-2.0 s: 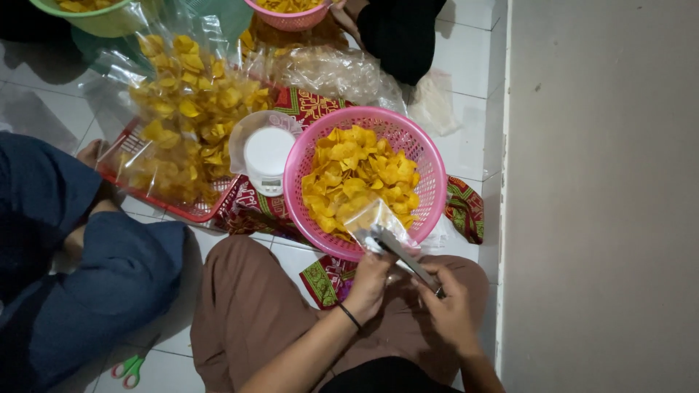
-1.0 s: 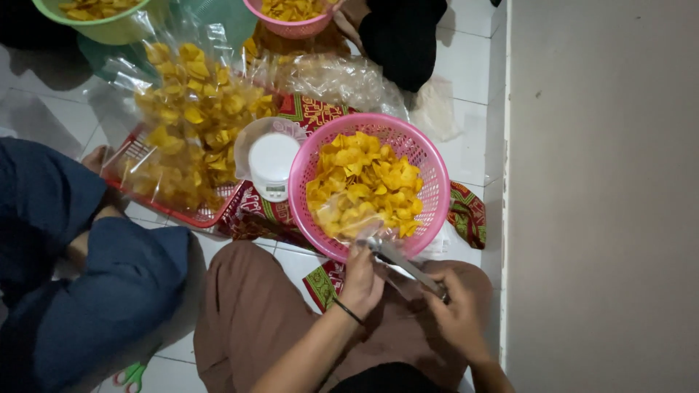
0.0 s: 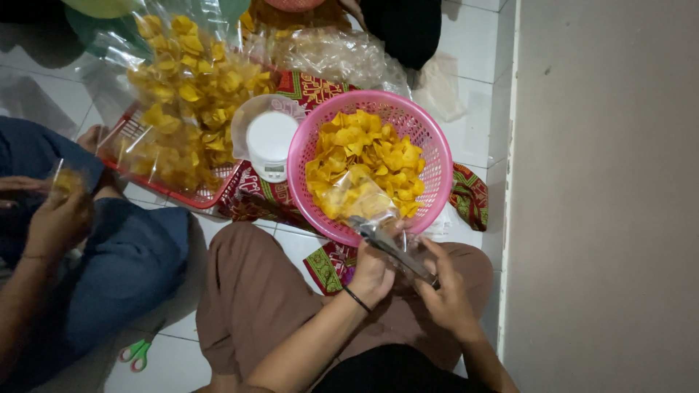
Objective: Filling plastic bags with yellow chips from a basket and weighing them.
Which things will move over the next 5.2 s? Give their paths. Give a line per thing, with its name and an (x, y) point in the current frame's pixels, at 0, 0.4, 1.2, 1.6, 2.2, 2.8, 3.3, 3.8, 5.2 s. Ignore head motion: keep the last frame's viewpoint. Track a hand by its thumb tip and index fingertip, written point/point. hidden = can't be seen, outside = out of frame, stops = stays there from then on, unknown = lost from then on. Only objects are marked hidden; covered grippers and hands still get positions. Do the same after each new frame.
metal tongs: (395, 251) (405, 238) (420, 269) (472, 214) (397, 206) (416, 187) (385, 196) (422, 175) (476, 169)
clear plastic bag: (369, 210) (386, 222) (412, 281) (359, 213) (330, 183) (346, 156) (347, 163) (352, 167) (359, 175)
left hand: (396, 227)/(400, 223) (418, 248)/(412, 230) (394, 276)/(406, 256) (344, 233)/(338, 227) (326, 196)/(318, 189) (347, 174)/(340, 169) (347, 175)/(341, 170) (348, 178)/(343, 173) (353, 181)/(345, 174)
right hand: (421, 284)/(425, 241) (426, 276)/(433, 231) (445, 291)/(433, 260) (482, 234)/(489, 208) (392, 227)/(397, 194) (400, 194)/(422, 166) (373, 204)/(384, 173) (402, 178)/(414, 164) (478, 166)/(484, 159)

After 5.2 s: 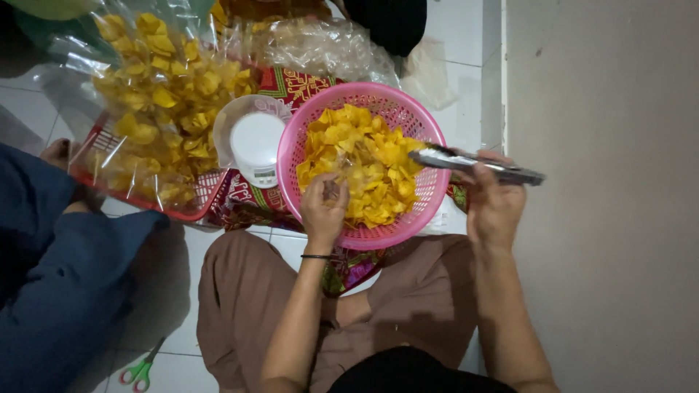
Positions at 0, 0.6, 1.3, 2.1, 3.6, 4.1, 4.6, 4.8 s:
metal tongs: (475, 166) (453, 154) (439, 170) (417, 211) (414, 213) (408, 206) stops
clear plastic bag: (352, 177) (353, 182) (354, 182) (361, 187) (367, 192) (369, 187) stops
left hand: (346, 183)/(337, 177) (347, 184)/(339, 176) (348, 186)/(338, 175) (351, 190)/(340, 175) (358, 193)/(348, 181) (354, 192)/(346, 176) (348, 198)/(343, 175) (352, 199)/(343, 174)
right hand: (478, 163)/(483, 155) (471, 158)/(462, 146) (451, 174)/(449, 162) (399, 217)/(413, 194) (395, 221)/(411, 196) (386, 220)/(407, 188) stops

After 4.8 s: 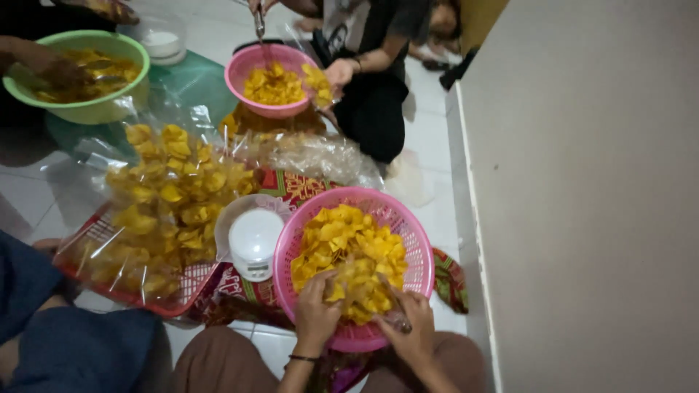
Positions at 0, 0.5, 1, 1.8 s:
clear plastic bag: (354, 286) (357, 287) (318, 273) (243, 194)
left hand: (342, 298)/(335, 273) (338, 301)/(335, 272) (329, 282)/(314, 265) (264, 204)/(249, 189)

